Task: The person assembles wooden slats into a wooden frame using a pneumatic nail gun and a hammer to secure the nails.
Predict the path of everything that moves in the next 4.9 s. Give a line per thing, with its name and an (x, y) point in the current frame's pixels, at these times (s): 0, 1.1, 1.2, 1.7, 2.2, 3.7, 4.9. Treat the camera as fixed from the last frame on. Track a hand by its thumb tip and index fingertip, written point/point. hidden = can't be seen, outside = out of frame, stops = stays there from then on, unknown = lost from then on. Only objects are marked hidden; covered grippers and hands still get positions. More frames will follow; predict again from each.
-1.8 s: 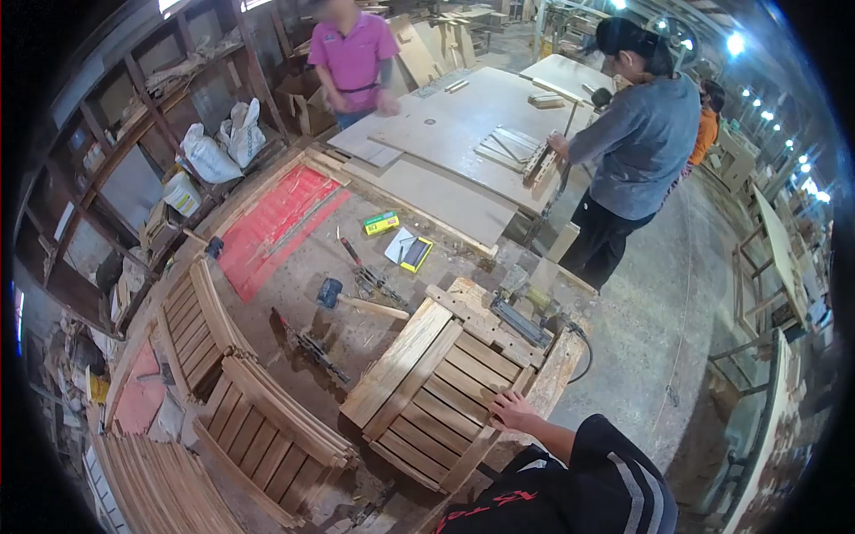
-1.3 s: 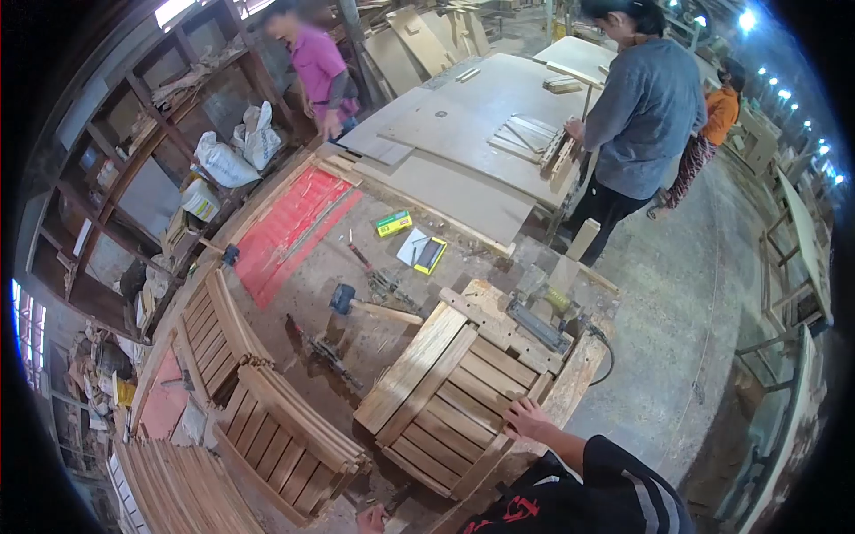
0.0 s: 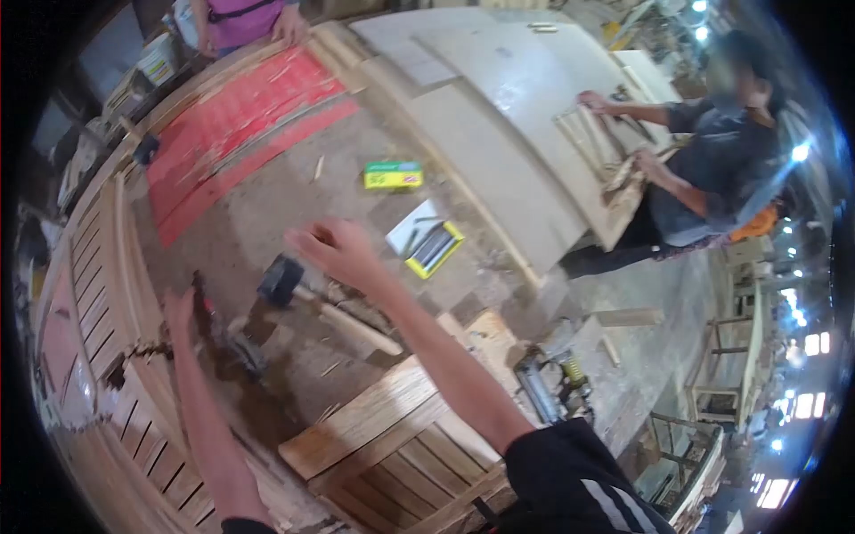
pneumatic nail gun: (550, 383) (550, 383) (550, 383) (545, 375) (526, 427) (404, 479) (428, 511)
red-handled toggle clamp: (230, 334) (255, 380) stops
left hand: (186, 287)/(173, 285) (243, 419)/(261, 424) (240, 393)/(258, 400) outside outside outside outside
right hand: (297, 238)/(310, 248) (356, 309)/(374, 312) (355, 307)/(375, 311) (561, 375)/(570, 356) (527, 416)/(528, 417) (405, 502)/(414, 499) outside/(436, 532)

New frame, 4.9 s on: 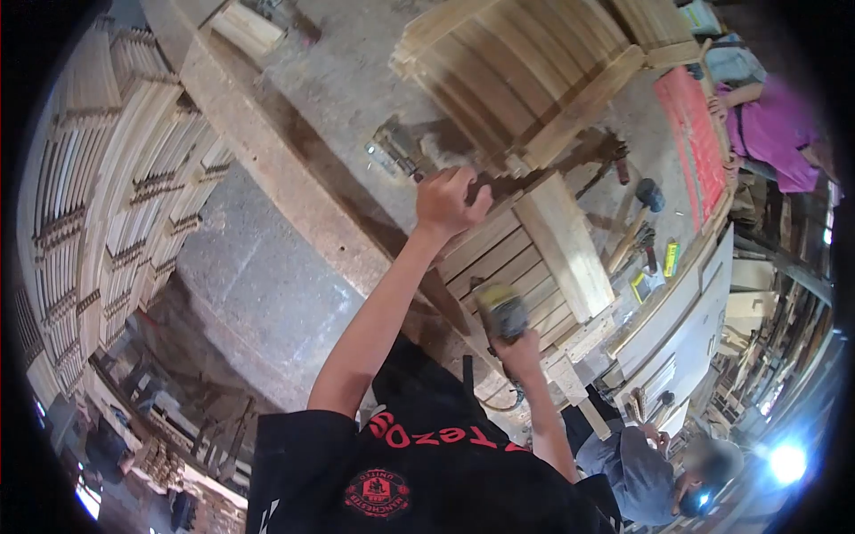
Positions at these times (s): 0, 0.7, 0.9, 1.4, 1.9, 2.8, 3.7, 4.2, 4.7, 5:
pneumatic nail gun: (500, 312) (453, 341) (464, 350) (493, 381) (509, 398) (584, 380) stops
slatted wooden panel: (505, 274) (505, 274) (505, 274) (505, 274) (505, 274) (505, 274) (507, 280) (510, 282) (542, 282) outside
red-handled toggle clamp: (405, 155) (408, 154) (406, 153) (409, 162) (412, 165) (384, 139) stops
narrow wooden spacer strip: (475, 235) (475, 235) (475, 235) (475, 235) (475, 235) (475, 235) (462, 217) stops
left hand: (485, 186)/(472, 186) (479, 178)/(468, 177) (476, 176)/(466, 175) (467, 168)/(459, 167) (449, 157)/(454, 163) (587, 184)/(586, 211) (440, 263)/(434, 241) (478, 272)/(464, 243) (490, 245)/(459, 252) unknown
right hand: (491, 337)/(499, 329) (454, 366)/(472, 336) (466, 374)/(485, 345) (494, 403)/(510, 380) (509, 417)/(526, 398) (615, 298)/(601, 289) (552, 346)/(552, 349) (538, 338)/(554, 338) (601, 332)/(609, 329) unknown

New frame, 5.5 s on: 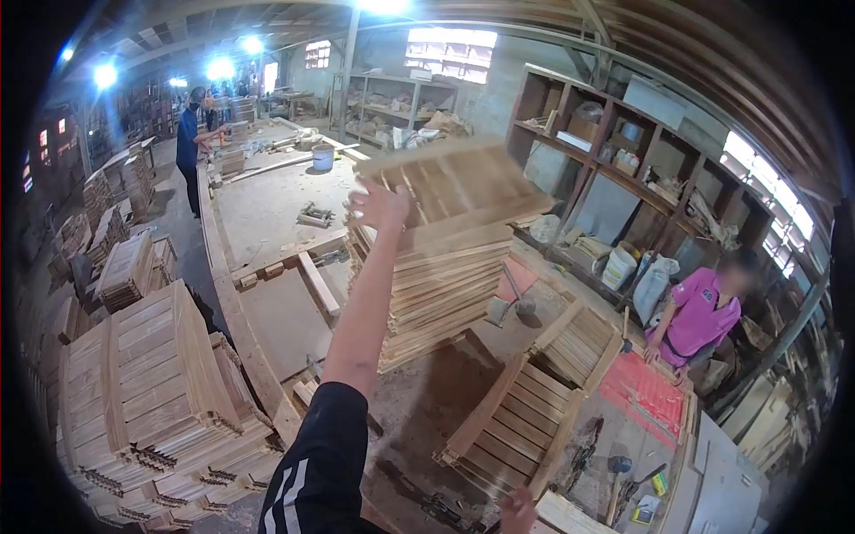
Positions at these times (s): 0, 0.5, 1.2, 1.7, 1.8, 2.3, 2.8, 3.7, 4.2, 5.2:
slatted wooden panel: (452, 190) (420, 220) (422, 225) (422, 217) (424, 216) (434, 221) stops
slatted wooden panel: (514, 430) (514, 430) (514, 430) (514, 430) (514, 430) (521, 427) (493, 476) outside outside outside
left hand: (399, 183)/(366, 184) (423, 256)/(405, 238) (423, 245)/(401, 236) (423, 251)/(400, 241) (422, 254)/(401, 241) (436, 390)/(440, 391) (437, 479)/(440, 480) outside outside outside
right hand: (502, 495)/(524, 479) (465, 510)/(470, 499) (462, 489)/(467, 484) (485, 506)/(493, 504) (509, 495)/(520, 492) (535, 469)/(542, 479) outside/(478, 532) outside stops

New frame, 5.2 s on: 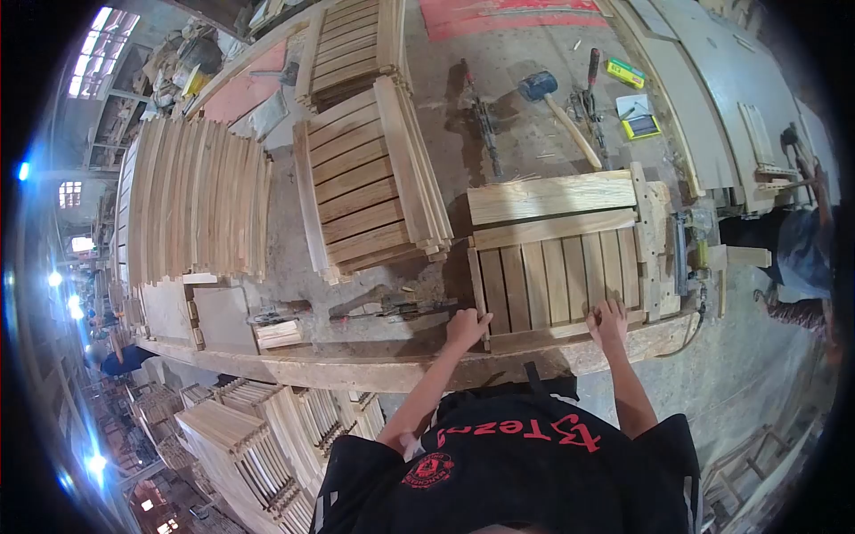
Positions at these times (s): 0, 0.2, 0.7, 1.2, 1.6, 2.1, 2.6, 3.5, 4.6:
pneumatic nail gun: (688, 254) (688, 254) (688, 254) (688, 254) (688, 254) (688, 254) (688, 254) (686, 243) (654, 249)
red-handled toggle clamp: (401, 310) (391, 311) (373, 309) (424, 301) (468, 179) hidden hidden (420, 298) (424, 297)
left hand: (493, 317)/(475, 322) (426, 303)/(429, 309) (298, 321)/(314, 314) (438, 315)/(430, 325) (508, 132)/(505, 136) (458, 32)/(471, 50) (482, 113)/(484, 126) (425, 303)/(422, 302) (426, 290)/(422, 294)
right hand: (595, 314)/(600, 313) (592, 315)/(596, 310) (596, 315)/(602, 314) (595, 314)/(601, 311) (620, 129)/(617, 133) (580, 64)/(587, 78) (590, 99)/(593, 107) (696, 241)/(703, 234) (643, 245)/(646, 251)

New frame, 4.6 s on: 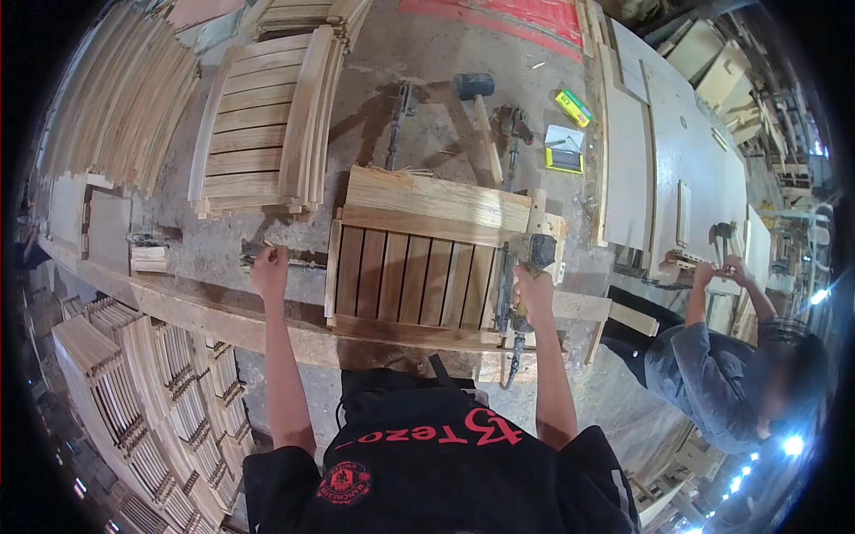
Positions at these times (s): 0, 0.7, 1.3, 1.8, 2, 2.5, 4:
pneumatic nail gun: (525, 278) (420, 246) (353, 239) (339, 351) (336, 353) (383, 352) (598, 352)
red-handled toggle clamp: (278, 255) (258, 262) (248, 260) (247, 266) (249, 264) (251, 266) (277, 259)
left hand: (282, 249)/(278, 252) (287, 250)/(283, 253) (291, 254)/(287, 257) (293, 255)/(286, 261) (292, 255)/(286, 261) (290, 252)/(286, 257) (495, 414)/(520, 406)
right hand: (515, 270)/(517, 277) (418, 246)/(427, 251) (355, 240)/(367, 247) (360, 369)/(357, 339) (354, 371)/(352, 342) (397, 370)/(399, 338) (631, 370)/(588, 350)

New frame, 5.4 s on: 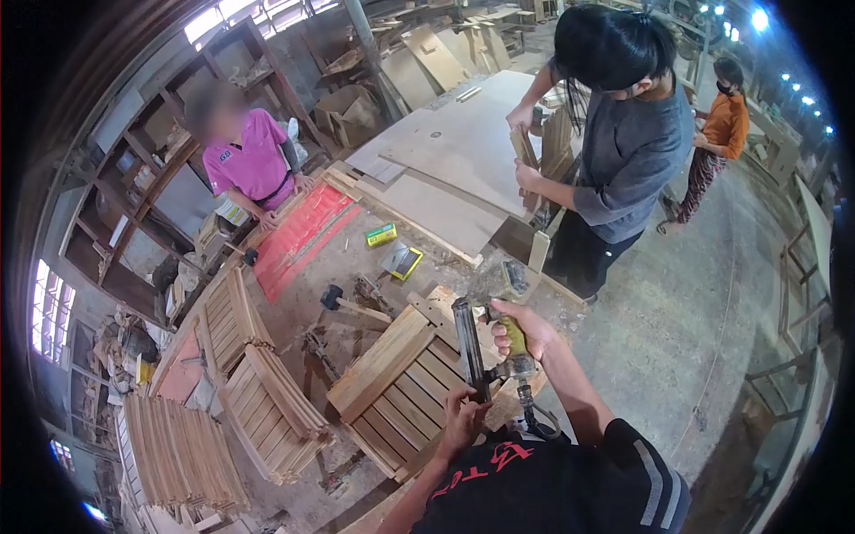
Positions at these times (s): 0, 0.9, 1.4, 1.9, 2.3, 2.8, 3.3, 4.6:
pneumatic nail gun: (494, 344) (607, 424) (589, 417) (593, 418) (581, 424) (583, 421) (573, 401) (541, 426)
strip of nails: hidden hidden hidden hidden (391, 254) (409, 281) (431, 390) (394, 461)
left hand: (489, 404)/(477, 403) (405, 318)/(401, 319) (396, 264)/(396, 265) (404, 268)/(398, 269) (402, 263)/(398, 259) (411, 286)/(411, 291) (430, 398)/(434, 402) (400, 475)/(404, 475)
right hand: (496, 301)/(483, 320) (590, 430)/(596, 432) (565, 411)/(572, 410) (574, 433)/(578, 434) (566, 435)/(570, 435) (567, 432)/(573, 429) (568, 414)/(574, 415) (533, 428)/(536, 427)

